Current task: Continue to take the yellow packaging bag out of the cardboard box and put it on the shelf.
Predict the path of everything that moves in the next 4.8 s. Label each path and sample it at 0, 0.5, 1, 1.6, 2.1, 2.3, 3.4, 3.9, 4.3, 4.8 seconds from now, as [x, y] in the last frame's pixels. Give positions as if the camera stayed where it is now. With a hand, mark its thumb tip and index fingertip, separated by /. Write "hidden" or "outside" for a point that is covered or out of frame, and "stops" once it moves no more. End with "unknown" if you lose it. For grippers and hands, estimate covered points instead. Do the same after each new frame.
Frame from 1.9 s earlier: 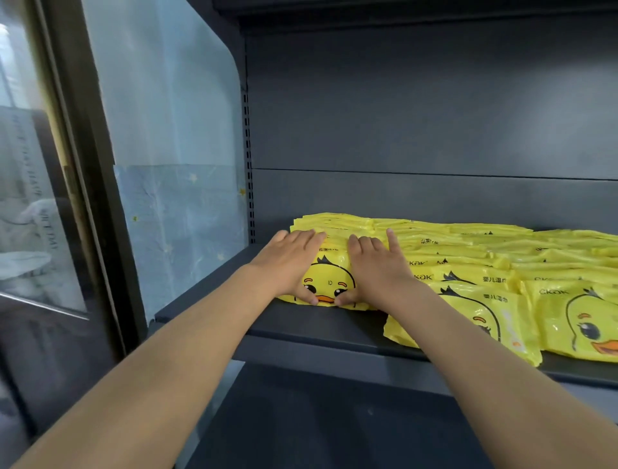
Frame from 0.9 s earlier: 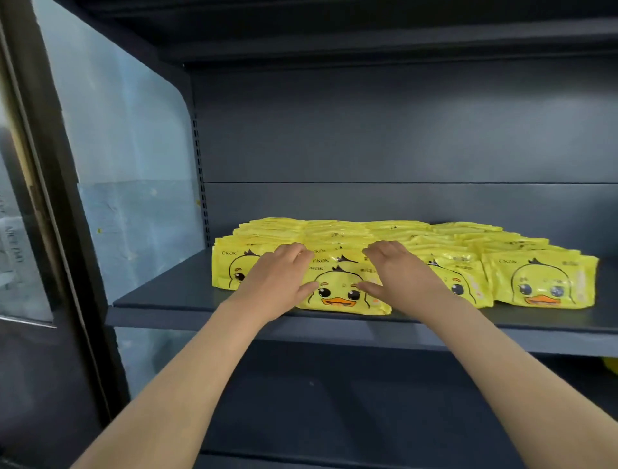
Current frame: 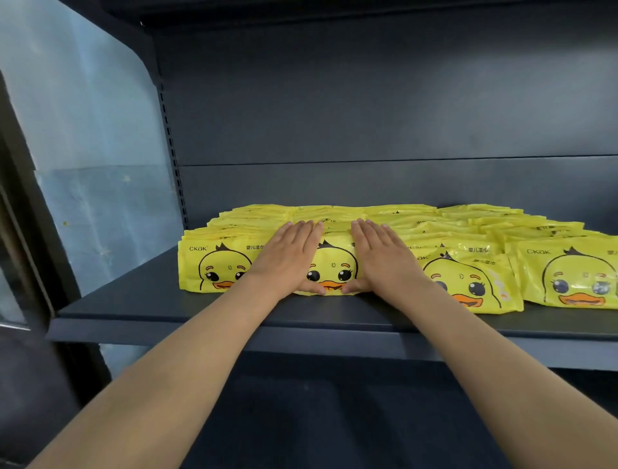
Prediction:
yellow duck wipes pack: [331, 268] [329, 262] [313, 269] stops
yellow duck wipes pack: [465, 283] [465, 283] [465, 283] [450, 268] [433, 261] [435, 261] [488, 271] stops
yellow duck wipes pack: [574, 276] [574, 276] [574, 276] [574, 276] [574, 276] [574, 276] [546, 270] [542, 264] [570, 271] [570, 271]
left hand: [331, 289]/[318, 214] [324, 289]/[314, 221] [401, 261]/[381, 205] [449, 292]/[436, 212] [426, 290]/[401, 227] [425, 289]/[403, 223] [542, 287]/[530, 214] [533, 279]/[521, 212] [552, 259]/[535, 209] outside/[569, 289]
right hand: [335, 285]/[351, 213] [333, 282]/[350, 213] [420, 273]/[430, 205] [456, 289]/[468, 219] [436, 281]/[453, 215] [437, 281]/[455, 215] [564, 287]/[576, 214] [551, 281]/[567, 213] [589, 267]/[599, 206] outside

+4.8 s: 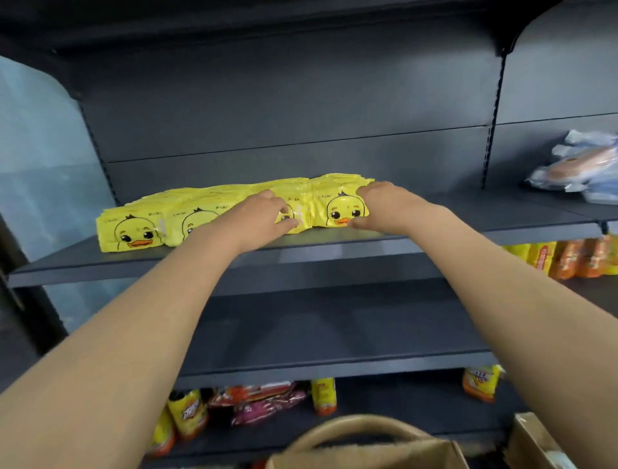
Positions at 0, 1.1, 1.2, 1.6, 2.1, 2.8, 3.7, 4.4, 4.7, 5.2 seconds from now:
left hand: [296, 220]/[287, 209] outside outside outside outside outside outside outside outside outside
right hand: [347, 220]/[358, 197] outside outside outside outside outside outside outside outside outside

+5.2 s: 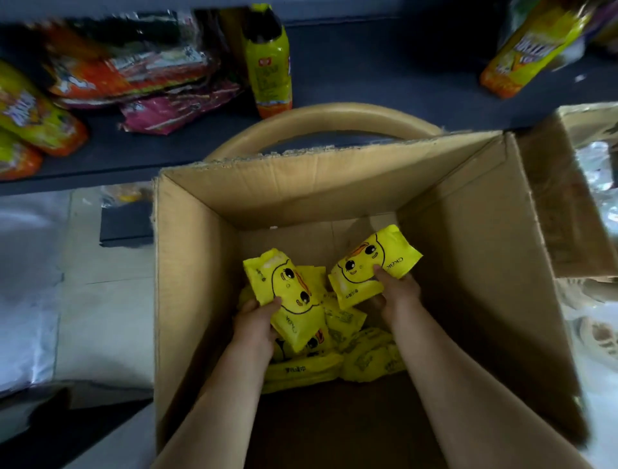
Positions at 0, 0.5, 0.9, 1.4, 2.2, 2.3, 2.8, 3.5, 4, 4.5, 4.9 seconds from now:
yellow duck wipes pack: [287, 296] [308, 321] hidden hidden hidden hidden hidden hidden hidden hidden hidden
yellow duck wipes pack: [374, 266] [499, 223] hidden hidden hidden hidden hidden hidden hidden hidden hidden
left hand: [281, 300]/[279, 291] [272, 298]/[262, 265] unknown
right hand: [372, 266]/[379, 262] [530, 187]/[533, 185] unknown

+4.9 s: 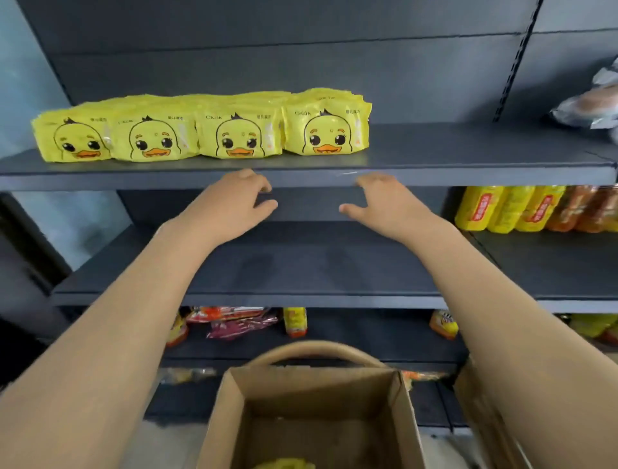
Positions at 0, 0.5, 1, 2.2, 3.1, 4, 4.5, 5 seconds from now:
yellow duck wipes pack: hidden hidden hidden outside [288, 444] [265, 446] [267, 446] [289, 458]
yellow duck wipes pack: hidden outside outside outside outside [340, 465] [323, 457] [344, 458]
left hand: [277, 198]/[271, 182] [259, 428]/[259, 408] outside outside [288, 445]/[277, 448] [265, 449]/[251, 442] [267, 450]/[254, 440] [284, 452]/[273, 447]
right hand: [339, 204]/[356, 189] [313, 406]/[328, 375] outside outside outside outside [325, 465]/outside [350, 464]/[356, 458]

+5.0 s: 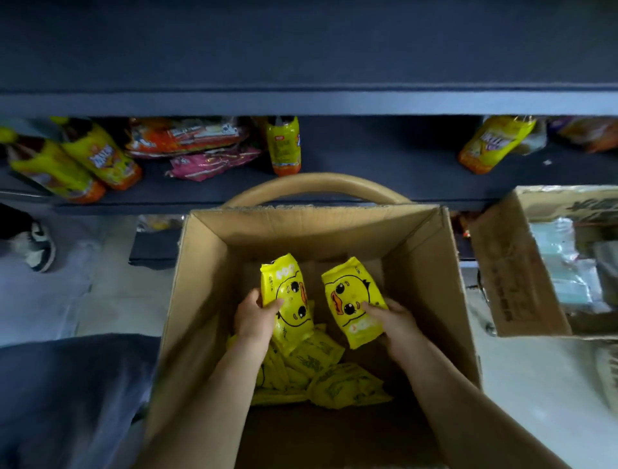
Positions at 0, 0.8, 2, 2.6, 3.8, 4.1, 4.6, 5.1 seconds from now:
yellow duck wipes pack: [288, 302] [391, 117] hidden hidden outside outside outside outside
yellow duck wipes pack: [354, 302] hidden outside outside hidden hidden hidden hidden
right hand: [360, 305]/[365, 298] outside outside outside outside outside outside unknown

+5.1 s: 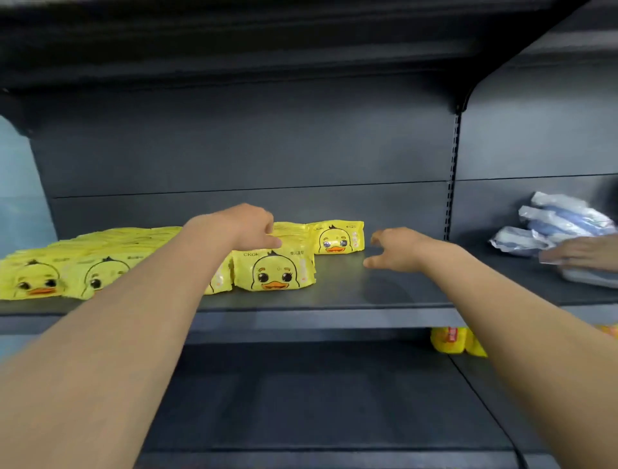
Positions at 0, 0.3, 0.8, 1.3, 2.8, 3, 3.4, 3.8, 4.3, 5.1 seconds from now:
left hand: [282, 239]/[270, 229] [233, 307]/[222, 293] outside outside unknown
right hand: [363, 260]/[373, 246] [329, 314]/[345, 284] outside outside outside outside outside outside outside outside

